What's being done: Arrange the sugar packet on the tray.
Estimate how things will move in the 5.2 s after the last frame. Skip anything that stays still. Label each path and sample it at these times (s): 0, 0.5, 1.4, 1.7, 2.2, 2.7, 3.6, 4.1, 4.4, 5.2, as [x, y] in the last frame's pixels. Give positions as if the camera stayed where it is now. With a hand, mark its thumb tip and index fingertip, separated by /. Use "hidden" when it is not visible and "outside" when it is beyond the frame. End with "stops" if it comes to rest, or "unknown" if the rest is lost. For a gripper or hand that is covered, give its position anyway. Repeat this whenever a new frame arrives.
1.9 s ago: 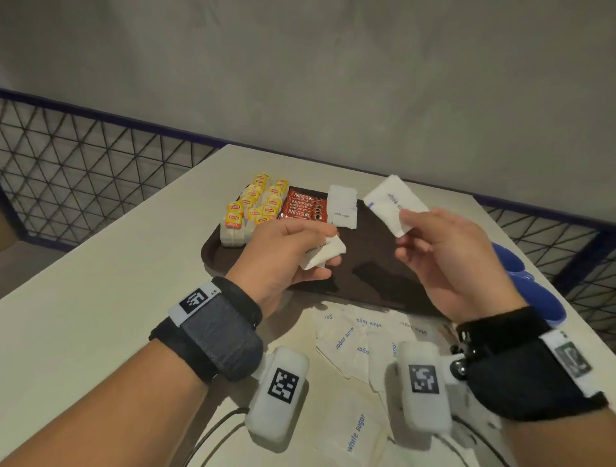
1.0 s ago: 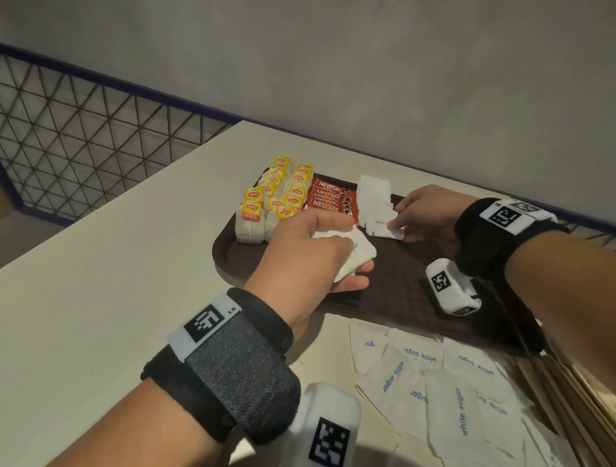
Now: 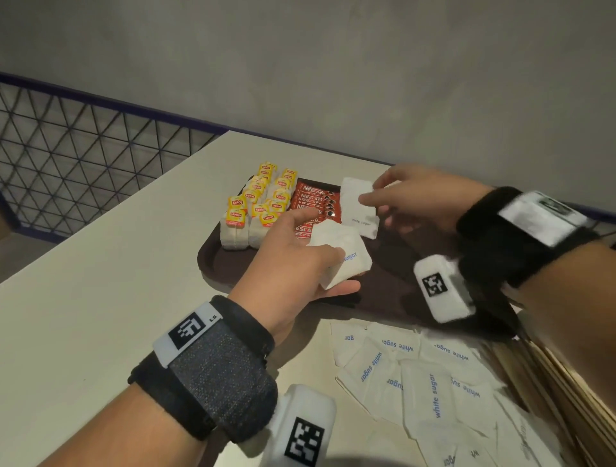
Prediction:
small bunch of white sugar packets: [344, 253] [393, 293] [408, 260] [393, 241] [388, 231] [408, 256] [429, 276] [431, 275] [429, 267] [433, 271]
white sugar packet: hidden hidden [446, 285] [442, 271] [444, 251] [453, 292] [446, 277] hidden hidden hidden
left hand: [346, 256]/[328, 208] [380, 296]/[396, 247] [406, 270]/[389, 234] [374, 250]/[390, 223] [391, 225]/[397, 223] [409, 251]/[412, 250] [419, 249]/[423, 263] [404, 266]/[409, 249] [398, 263]/[401, 235] [415, 265]/[418, 261]
right hand: [357, 198]/[373, 196] [418, 300]/[407, 288] [449, 285]/[456, 261] [458, 294]/[446, 256] [461, 259]/[429, 257] [441, 286]/[436, 271] [438, 279]/[427, 268] [449, 266]/[430, 268] [444, 270]/[431, 259] [457, 263]/[437, 256]

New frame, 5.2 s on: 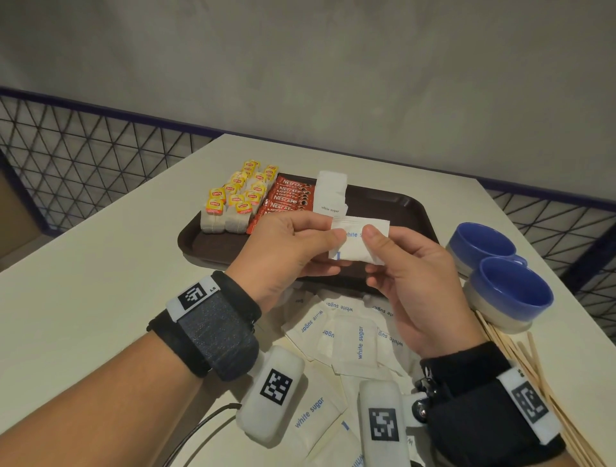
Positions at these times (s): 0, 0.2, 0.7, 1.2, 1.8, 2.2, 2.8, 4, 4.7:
small bunch of white sugar packets: [358, 239] [356, 240] [356, 244] [342, 200] [336, 219] [329, 216] [324, 213] stops
stack of white sugar packets: [340, 339] [340, 339] [340, 339] [340, 339] [340, 339] [340, 339] hidden [334, 227] [332, 247]
left hand: [342, 234]/[346, 231] [338, 223]/[344, 231] [342, 234]/[344, 229] [257, 172]/[264, 168] [257, 177]/[264, 174] [263, 177]/[270, 176] [263, 177]/[268, 175] [326, 188]/[357, 225] [330, 226]/[348, 227]
right hand: [372, 230]/[362, 226] [369, 231]/[361, 225] [368, 244]/[360, 240] [351, 209]/[350, 206] [334, 225]/[345, 218] [324, 222]/[333, 188] [350, 376]/[285, 307] [324, 224]/[317, 226] [336, 257]/[335, 246]

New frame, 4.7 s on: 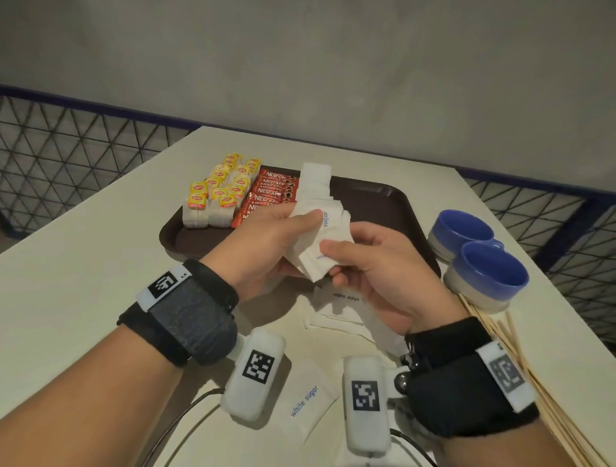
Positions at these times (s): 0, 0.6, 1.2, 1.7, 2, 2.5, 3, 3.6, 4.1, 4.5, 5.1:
stack of white sugar packets: [320, 237] [306, 224] [311, 228] [305, 229] [304, 240] [299, 231] [305, 244] [304, 249] [306, 253] [302, 245] [262, 205]
white sugar packet: hidden [391, 239] [365, 245] [346, 226] [333, 245] [373, 229] [359, 234] [361, 228] [356, 227] [349, 218] [368, 207]
left hand: [318, 216]/[335, 216] [316, 214]/[315, 198] [328, 217]/[322, 203] [323, 209]/[328, 206] [334, 215]/[338, 216] [320, 210]/[321, 214] [330, 230]/[329, 216] [333, 248]/[334, 224] [336, 240]/[332, 232] [327, 233]/[326, 225] [269, 179]/[266, 181]
right hand: [325, 247]/[323, 236] [386, 220]/[372, 213] [376, 208]/[359, 229] [348, 238]/[341, 195] [338, 234]/[322, 205] [368, 217]/[361, 209] [343, 227]/[337, 217] [351, 221]/[347, 217] [345, 221]/[338, 218] [352, 222]/[344, 214] [373, 213]/[373, 205]

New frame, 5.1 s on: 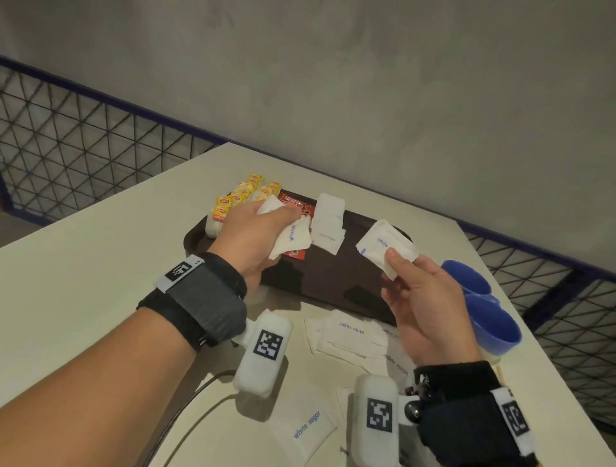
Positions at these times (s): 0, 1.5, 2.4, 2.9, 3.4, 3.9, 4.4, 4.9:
stack of white sugar packets: [289, 229] [278, 215] [303, 227] [320, 251] [326, 255] [305, 254] [320, 243] [311, 277]
white sugar packet: [386, 247] [321, 241] hidden hidden hidden [333, 250] [333, 250] hidden
white sugar packet: hidden hidden hidden [365, 252] [384, 265] [376, 256] [380, 246] [370, 256]
left hand: [299, 207]/[295, 207] [274, 205]/[273, 192] [316, 232]/[316, 211] [320, 234]/[330, 230] [334, 242]/[325, 230] [324, 239]/[334, 236] [324, 236]/[328, 234] [338, 251]/[343, 258]
right hand: [390, 253]/[389, 246] [325, 253]/[329, 233] [315, 235]/[308, 241] [366, 251]/[357, 249] [374, 266]/[363, 248] [376, 257]/[376, 251] [378, 251]/[383, 232] [363, 253]/[367, 232]

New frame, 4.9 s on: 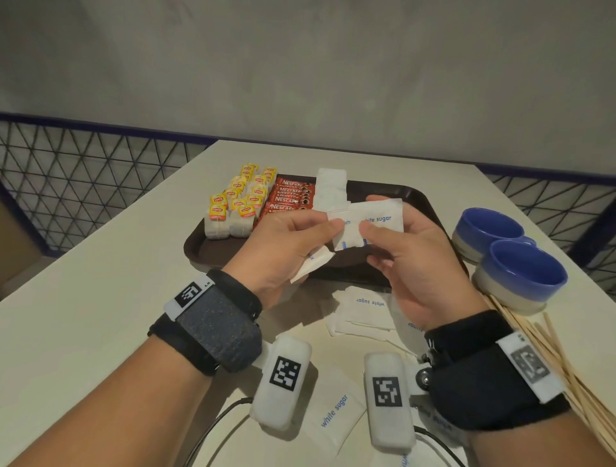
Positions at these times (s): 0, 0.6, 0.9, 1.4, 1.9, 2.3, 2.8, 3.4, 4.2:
stack of white sugar packets: [315, 258] [318, 272] [320, 271] [320, 271] [319, 271] [318, 265] [257, 203] [271, 199] [292, 195]
white sugar packet: [373, 222] [373, 222] [369, 224] [366, 223] [366, 227] [366, 222] [329, 212] [333, 228] [320, 235]
left hand: [337, 225]/[344, 231] [350, 238]/[349, 239] [347, 236]/[352, 240] [347, 237]/[350, 238] [344, 234]/[347, 243] [345, 231]/[346, 238] [235, 187]/[248, 184] [252, 202]/[253, 181] [275, 217]/[288, 185]
right hand: [364, 221]/[365, 198] [361, 212]/[355, 205] [363, 219]/[352, 213] [362, 217]/[353, 211] [366, 214]/[359, 213] [365, 225]/[362, 216] [329, 214]/[333, 210] [331, 238]/[337, 215] [359, 315]/[377, 295]

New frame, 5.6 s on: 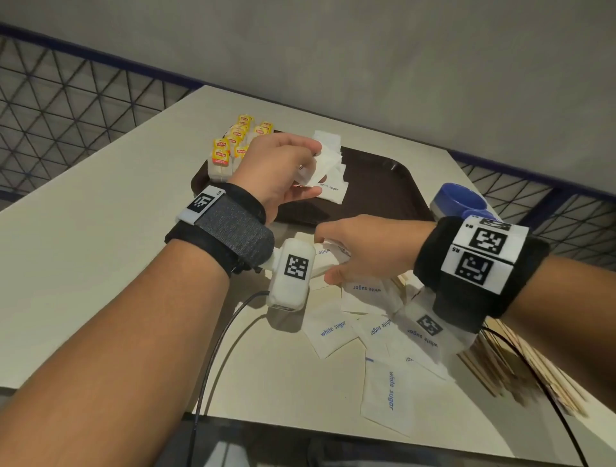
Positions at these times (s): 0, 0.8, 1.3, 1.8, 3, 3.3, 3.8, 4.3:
stack of white sugar packets: [322, 166] [317, 173] [328, 178] [339, 171] [344, 176] [338, 174] [342, 185] [345, 183]
pile of white sugar packets: [329, 256] [367, 173] [353, 203] [374, 202] [396, 176] [387, 173] [376, 175] [378, 177]
left hand: [314, 166]/[324, 152] [330, 153]/[336, 154] [338, 168]/[341, 172] [335, 170]/[335, 172] [339, 174]/[340, 173] [335, 171]/[334, 170] [347, 177]/[346, 176] [347, 180]/[348, 177]
right hand: [324, 278]/[314, 248] [352, 165]/[328, 179] [348, 180]/[331, 192] [376, 190]/[371, 177] [382, 175]/[383, 166] [380, 176]/[381, 162] [368, 171]/[365, 168] [376, 172]/[379, 165]

